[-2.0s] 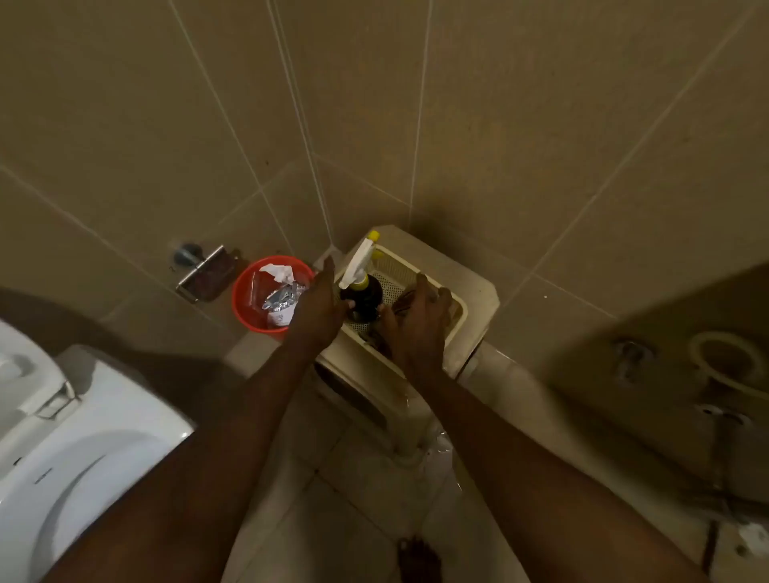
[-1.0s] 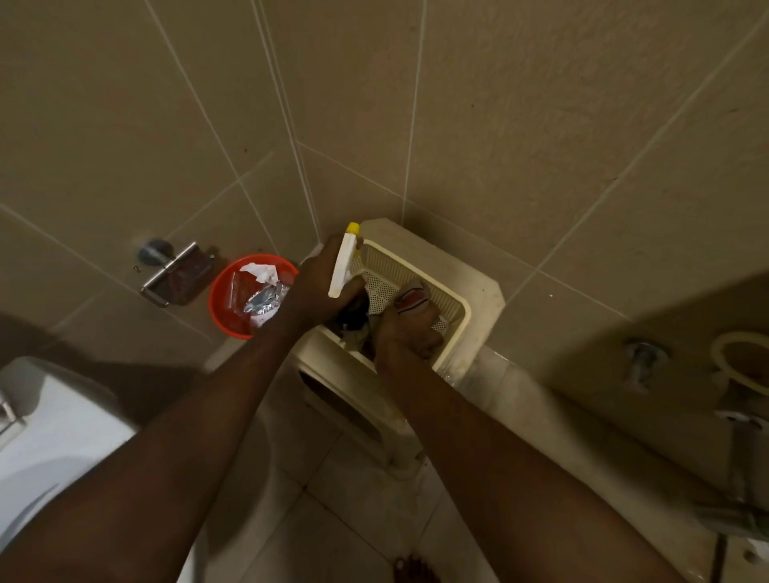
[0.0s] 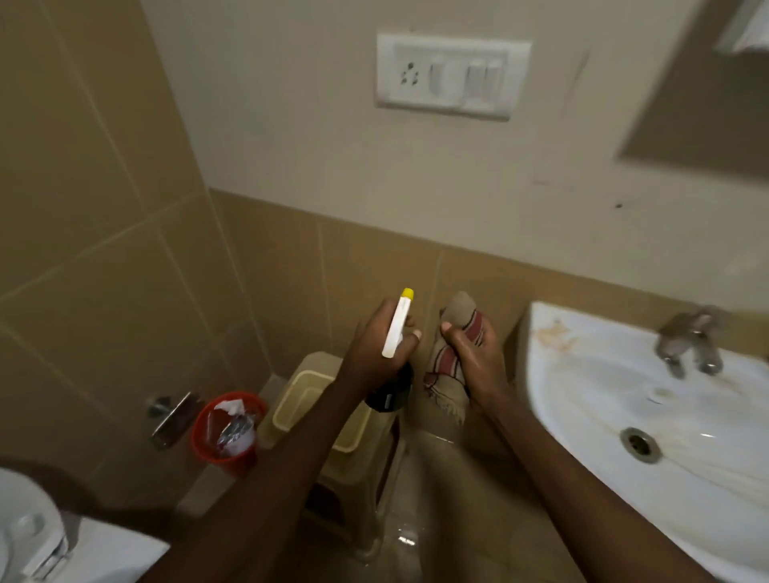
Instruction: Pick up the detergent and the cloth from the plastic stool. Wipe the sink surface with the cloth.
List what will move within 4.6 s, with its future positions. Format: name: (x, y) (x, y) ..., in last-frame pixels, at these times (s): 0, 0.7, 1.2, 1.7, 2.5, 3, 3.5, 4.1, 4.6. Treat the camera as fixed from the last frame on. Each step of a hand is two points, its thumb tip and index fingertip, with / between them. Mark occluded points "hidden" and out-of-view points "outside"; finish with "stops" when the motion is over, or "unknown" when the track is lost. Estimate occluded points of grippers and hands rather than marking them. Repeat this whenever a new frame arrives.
black spray bottle with white and yellow nozzle: (389, 389) outside outside (753, 473) (745, 473) (735, 467) (728, 471) (721, 469) (721, 459)
beige cloth with red stripes: (453, 353) outside outside outside outside outside (721, 359) (709, 354) (734, 363)
left hand: (417, 330)/(407, 321) outside outside outside outside/(766, 423) (763, 417)/(751, 410) (751, 420)/(738, 416) (745, 419)/(734, 414) (747, 409)/(739, 406)
right hand: (443, 327)/(449, 312) outside outside outside outside outside (715, 356)/(691, 345) (712, 360)/(682, 340) (731, 371)/(710, 357)

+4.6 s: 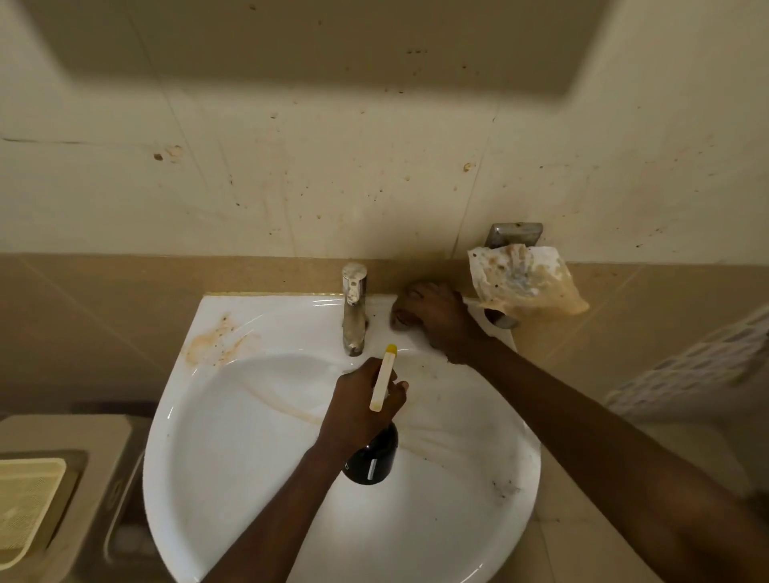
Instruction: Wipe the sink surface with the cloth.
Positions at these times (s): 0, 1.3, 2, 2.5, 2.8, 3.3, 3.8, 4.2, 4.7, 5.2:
black spray bottle with white and yellow nozzle: (371, 454) (400, 482) (404, 487) (407, 501) (392, 501) (384, 513) (395, 511) (396, 502) (393, 516) (377, 539)
beige cloth with red stripes: (415, 315) (435, 330) (445, 335) (463, 347) (491, 383) (512, 405) (498, 357) (501, 358) (512, 384) (519, 459)
left hand: (403, 380)/(393, 380) (451, 413)/(437, 420) (468, 432)/(449, 433) (481, 459)/(466, 447) (467, 454)/(448, 446) (463, 466)/(443, 459) (470, 462)/(449, 451) (479, 470)/(458, 457) (480, 490)/(462, 483) (471, 527)/(451, 518)
right hand: (418, 322)/(400, 311) (428, 325)/(407, 325) (440, 333)/(415, 330) (454, 342)/(433, 335) (484, 376)/(469, 378) (503, 400)/(488, 395) (493, 354)/(487, 338) (501, 353)/(493, 344) (510, 378)/(497, 369) (519, 454)/(506, 450)

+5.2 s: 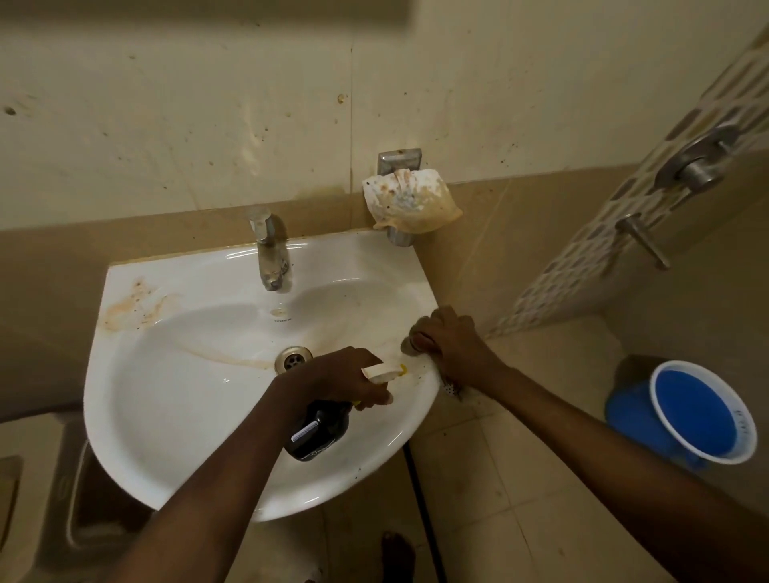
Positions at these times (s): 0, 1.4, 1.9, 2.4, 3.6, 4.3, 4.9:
black spray bottle with white and yellow nozzle: (318, 427) (290, 453) (280, 460) (261, 510) outside outside outside
beige cloth with red stripes: (429, 347) (414, 362) (412, 358) (410, 377) (397, 406) (383, 420) (366, 434)
left hand: (392, 398)/(377, 398) (381, 429)/(359, 427) (372, 441)/(349, 438) (362, 482)/(346, 467) (287, 530)/(262, 544) outside outside/(175, 570)
right hand: (428, 343)/(418, 343) (415, 356)/(410, 348) (403, 356)/(414, 352) (378, 376)/(409, 368) (376, 395)/(401, 403) (358, 413)/(384, 426) (353, 421)/(376, 442)

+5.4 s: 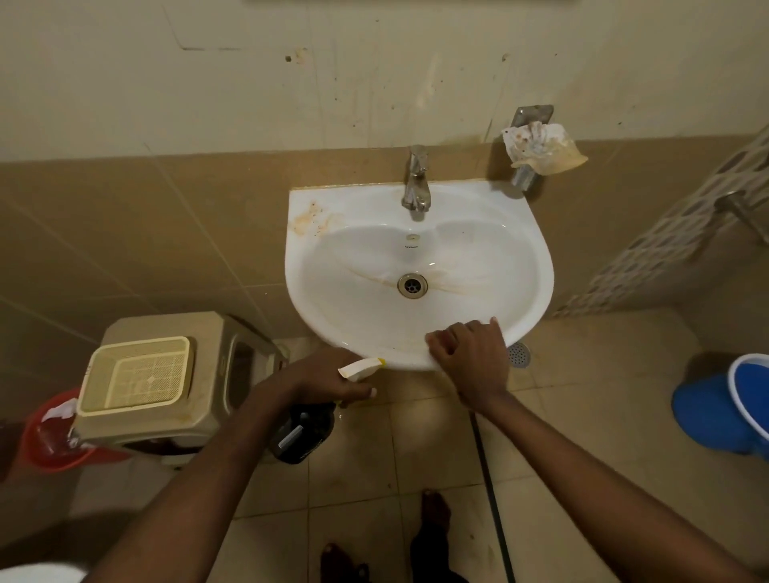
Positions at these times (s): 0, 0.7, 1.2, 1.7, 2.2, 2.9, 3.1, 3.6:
black spray bottle with white and yellow nozzle: (304, 429) (267, 418) (244, 399) (221, 359) (208, 300) (198, 246) (198, 243) (206, 207)
beige cloth with red stripes: (451, 349) (382, 356) (357, 347) (327, 336) (290, 295) (283, 278) (285, 271) (277, 232)
left hand: (373, 393)/(358, 387) (327, 367)/(311, 378) (300, 350)/(286, 356) (281, 314)/(268, 321) (268, 263)/(257, 263) (256, 226)/(242, 233) (254, 226)/(243, 234) (262, 196)/(253, 201)
right hand: (432, 334)/(450, 353) (359, 338)/(375, 343) (342, 341)/(342, 332) (313, 325)/(308, 319) (292, 290)/(285, 292) (278, 271)/(288, 259) (282, 261)/(289, 254) (280, 221)/(285, 227)

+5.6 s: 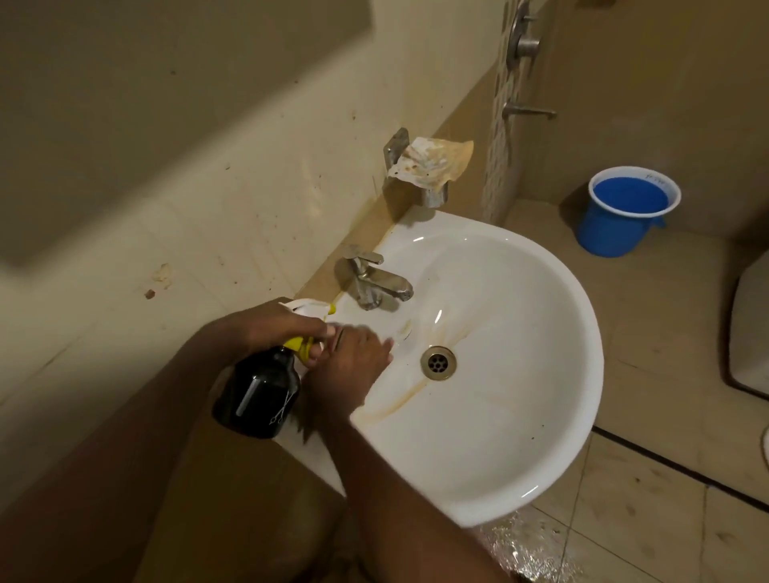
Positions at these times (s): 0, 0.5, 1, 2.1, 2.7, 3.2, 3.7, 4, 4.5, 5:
black spray bottle with white and yellow nozzle: (260, 391) (276, 379) (286, 430) (381, 473) (413, 536) (461, 544) (540, 570) (582, 580) (619, 535) (591, 508)
beige cloth with red stripes: (318, 391) (320, 395) (347, 372) (368, 340) (341, 422) (365, 431) (409, 454) (484, 441) (508, 417) (556, 343)
left hand: (333, 333)/(328, 340) (347, 325)/(335, 336) (333, 364)/(323, 374) (373, 398)/(369, 410) (394, 449)/(392, 462) (417, 456)/(420, 470) (486, 466)/(490, 483) (537, 455)/(525, 470) (595, 435)/(600, 452) (584, 413)/(581, 426)
right hand: (321, 366)/(321, 363) (333, 357)/(346, 348) (353, 337)/(353, 331) (351, 336)/(338, 331) (351, 432)/(330, 425) (368, 436)/(351, 432) (388, 457)/(381, 470) (474, 466)/(458, 476) (502, 445)/(483, 459) (561, 359)/(559, 367)

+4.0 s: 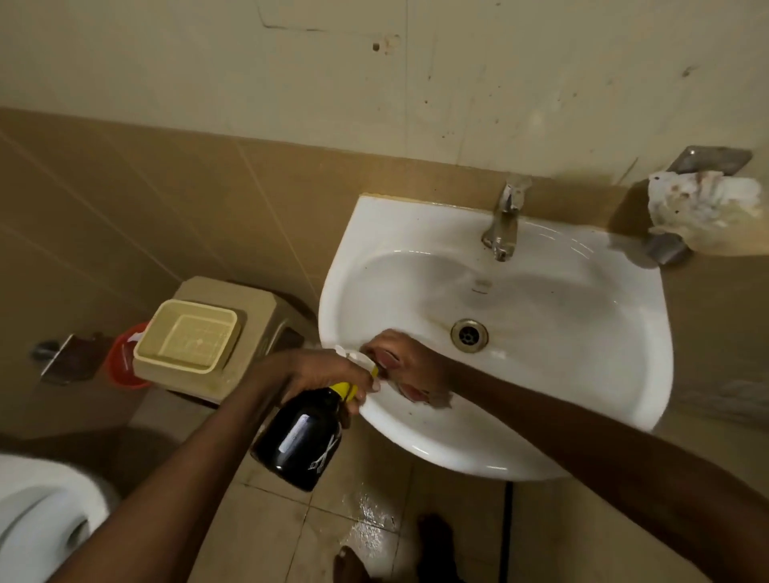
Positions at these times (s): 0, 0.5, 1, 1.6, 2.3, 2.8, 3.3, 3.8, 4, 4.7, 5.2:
black spray bottle with white and yellow nozzle: (302, 435) (329, 454) (342, 431) (432, 416) (461, 378) (426, 357) (398, 346) (398, 356) (389, 353) (333, 315) (334, 303)
beige cloth with red stripes: (396, 374) (423, 393) (517, 432) (618, 344) (616, 314) (595, 294) (592, 300) (576, 334) (562, 378) (389, 371) (386, 313)
left hand: (380, 397)/(373, 398) (412, 450)/(394, 448) (427, 436)/(415, 435) (512, 442)/(497, 423) (525, 347)/(506, 329) (487, 332)/(475, 319) (454, 328)/(449, 306) (454, 365)/(460, 345) (447, 365)/(449, 348) (371, 335)/(363, 318) (383, 311)/(373, 300)
right hand: (373, 366)/(363, 356) (394, 385)/(380, 374) (502, 441)/(488, 435) (593, 356)/(587, 344) (593, 316)/(591, 324) (567, 300)/(552, 305) (543, 308)/(537, 315) (541, 343)/(538, 338) (539, 387)/(533, 371) (386, 380)/(382, 366) (361, 311)/(385, 296)

